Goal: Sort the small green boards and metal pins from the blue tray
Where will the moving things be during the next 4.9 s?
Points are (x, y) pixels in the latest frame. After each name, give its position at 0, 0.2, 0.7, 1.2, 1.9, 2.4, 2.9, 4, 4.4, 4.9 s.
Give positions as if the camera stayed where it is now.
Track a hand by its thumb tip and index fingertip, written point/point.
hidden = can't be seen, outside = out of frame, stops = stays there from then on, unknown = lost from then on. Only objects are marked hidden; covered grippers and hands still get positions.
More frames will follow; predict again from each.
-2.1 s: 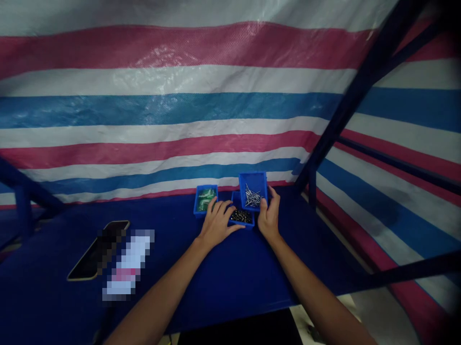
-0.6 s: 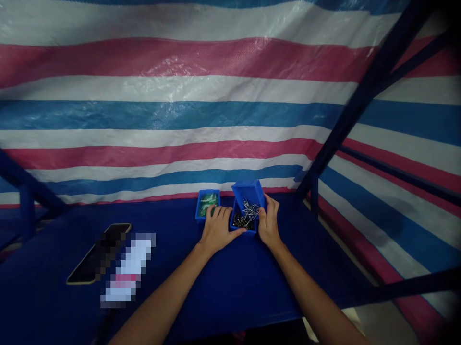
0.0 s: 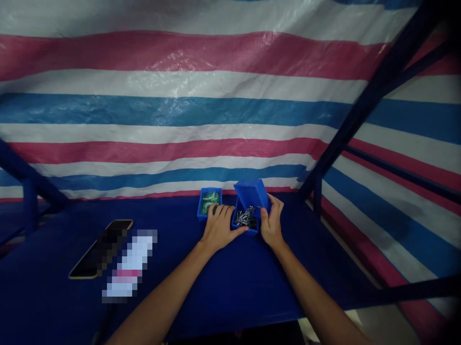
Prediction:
blue plastic tray: (252, 196) (251, 195) (253, 195) (269, 195) (269, 200) (267, 203) stops
blue plastic tray: (246, 221) (246, 221) (245, 217) (246, 214) (246, 214) (241, 213) (241, 213) (239, 212) (240, 212) (243, 213)
left hand: (249, 228)/(238, 209) (249, 228)/(238, 209) (249, 228)/(238, 209) (250, 234)/(245, 218) (249, 234)/(244, 226) (250, 236)/(246, 221) (251, 236)/(246, 218) (250, 234)/(246, 216) (246, 228)/(241, 206) (249, 232)/(239, 201)
right hand: (264, 209)/(267, 194) (263, 210)/(267, 195) (262, 211)/(271, 198) (277, 204)/(283, 198) (283, 200)/(282, 204) (282, 203)/(281, 209) (267, 207)/(266, 205) (252, 212)/(251, 215) (248, 216)/(248, 215) (251, 218)/(250, 213)

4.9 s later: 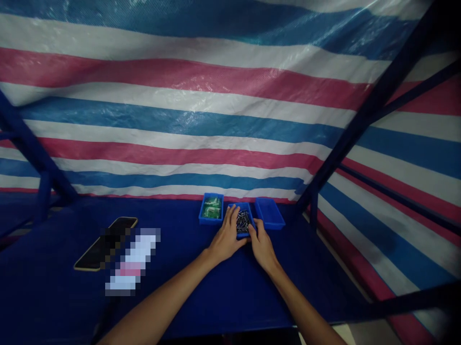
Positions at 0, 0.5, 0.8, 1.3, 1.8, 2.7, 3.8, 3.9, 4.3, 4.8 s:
blue plastic tray: (243, 219) (250, 221) stops
pile of metal pins: (243, 222) (250, 223) (249, 227) (245, 236) (244, 234) stops
left hand: (248, 238)/(241, 207) (251, 238)/(244, 213) (255, 251)/(247, 216) (255, 252)/(250, 217) (254, 251)/(247, 216) (254, 254)/(241, 217) stops
right hand: (251, 225)/(250, 220) (260, 224)/(263, 219) (259, 225)/(266, 218) (250, 230)/(261, 217) (247, 231)/(263, 217) (252, 229)/(261, 221) (256, 231)/(261, 221) stops

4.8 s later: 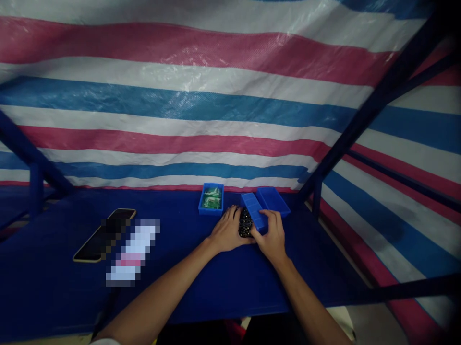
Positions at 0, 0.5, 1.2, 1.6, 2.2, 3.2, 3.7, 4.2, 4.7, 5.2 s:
blue plastic tray: (254, 211) (255, 211) (257, 210) (259, 210) (262, 210) (279, 201) (282, 201) (279, 200) (275, 200) (270, 202)
pile of metal pins: (245, 222) (246, 223) (246, 223) (247, 225) (247, 225) (246, 224) (247, 228) (253, 229) (254, 233) (257, 239)
right hand: (255, 224)/(259, 212) (256, 223)/(261, 211) (258, 222)/(262, 211) (261, 221)/(264, 210) (263, 222)/(266, 211) (293, 215)/(296, 205) (295, 215)/(297, 205) (294, 214)/(295, 205) (291, 213)/(291, 205) (285, 214)/(285, 205)

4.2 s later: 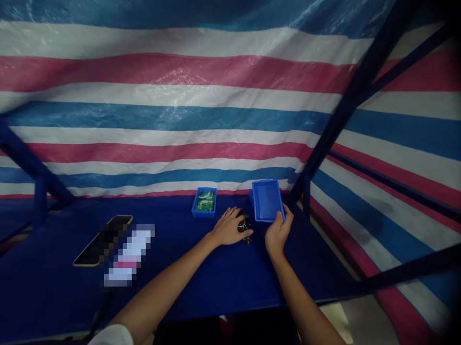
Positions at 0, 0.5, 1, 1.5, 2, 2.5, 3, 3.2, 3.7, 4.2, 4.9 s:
blue plastic tray: (261, 199) (261, 199) (261, 199) (261, 199) (261, 199) (261, 199) (261, 199) (261, 199) (261, 199) (258, 202) (248, 200)
blue plastic tray: (267, 200) (263, 200) (259, 203) (259, 202) (261, 202) (256, 203) (242, 199) (240, 196) (234, 201) (234, 202) (229, 201)
pile of metal pins: (245, 229) (246, 232) (248, 238) (245, 238) (243, 240) (246, 242) (242, 241) stops
left hand: (254, 233)/(250, 217) (252, 235)/(254, 224) (254, 242)/(257, 229) (247, 233)/(247, 218) (244, 228)/(241, 215) (250, 239)/(256, 223) (233, 216)/(230, 201) (234, 215)/(228, 198) (231, 215)/(232, 207) (229, 215)/(230, 207) (232, 214)/(231, 202)
right hand: (281, 213)/(282, 204) (278, 212)/(279, 204) (273, 212)/(273, 205) (273, 213)/(273, 205) (275, 212)/(274, 206) (270, 211)/(267, 205) (256, 203)/(255, 201) (249, 199)/(249, 198) (241, 207)/(242, 205) (264, 208)/(266, 207) (255, 206)/(256, 202)

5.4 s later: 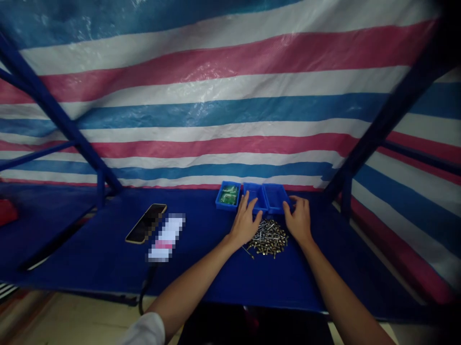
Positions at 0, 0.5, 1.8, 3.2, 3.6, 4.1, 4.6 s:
blue plastic tray: (228, 196) (228, 196) (208, 216) (232, 226) (244, 230) (239, 227) (245, 227)
small green boards in bags: (229, 196) (229, 196) (208, 216) (249, 238) (258, 241) (255, 237) (260, 241)
left hand: (261, 213)/(258, 199) (264, 216)/(261, 197) (196, 219)/(196, 217) (246, 240)/(239, 221) (257, 250)/(250, 226) (250, 246)/(250, 226) (254, 250)/(255, 225)
right hand: (286, 203)/(289, 198) (285, 204)/(289, 198) (288, 204)/(291, 197) (273, 209)/(277, 198) (277, 206)/(284, 196) (261, 265)/(261, 253) (262, 264)/(256, 264)

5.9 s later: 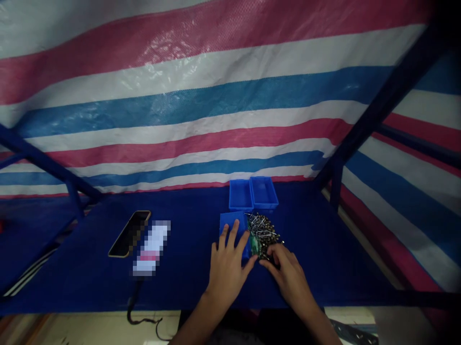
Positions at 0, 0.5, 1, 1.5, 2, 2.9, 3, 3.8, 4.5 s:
blue plastic tray: (234, 233) (232, 233) (216, 236) (191, 226) (208, 198) (217, 198) stops
pile of metal pins: (264, 235) (264, 234) (264, 234) (264, 234) (264, 234) (264, 234) (264, 234) (259, 232) (265, 246)
small green boards in bags: (254, 244) (253, 243) (238, 239) (238, 239) (238, 239) (238, 239) (238, 239) (241, 236) (245, 237)
left hand: (252, 253)/(250, 232) (243, 253)/(242, 231) (222, 252)/(215, 231) (180, 233)/(176, 220) (206, 197)/(197, 195) (213, 207)/(203, 197) (214, 214)/(205, 202) (236, 260)/(237, 241) (245, 227)/(246, 221)
right hand: (263, 258)/(268, 256) (263, 258)/(268, 257) (262, 259)/(268, 256) (263, 260)/(269, 255) (262, 261)/(269, 253) (262, 261)/(269, 251) (262, 260)/(269, 251) (248, 262)/(247, 241) (245, 221)/(247, 215)

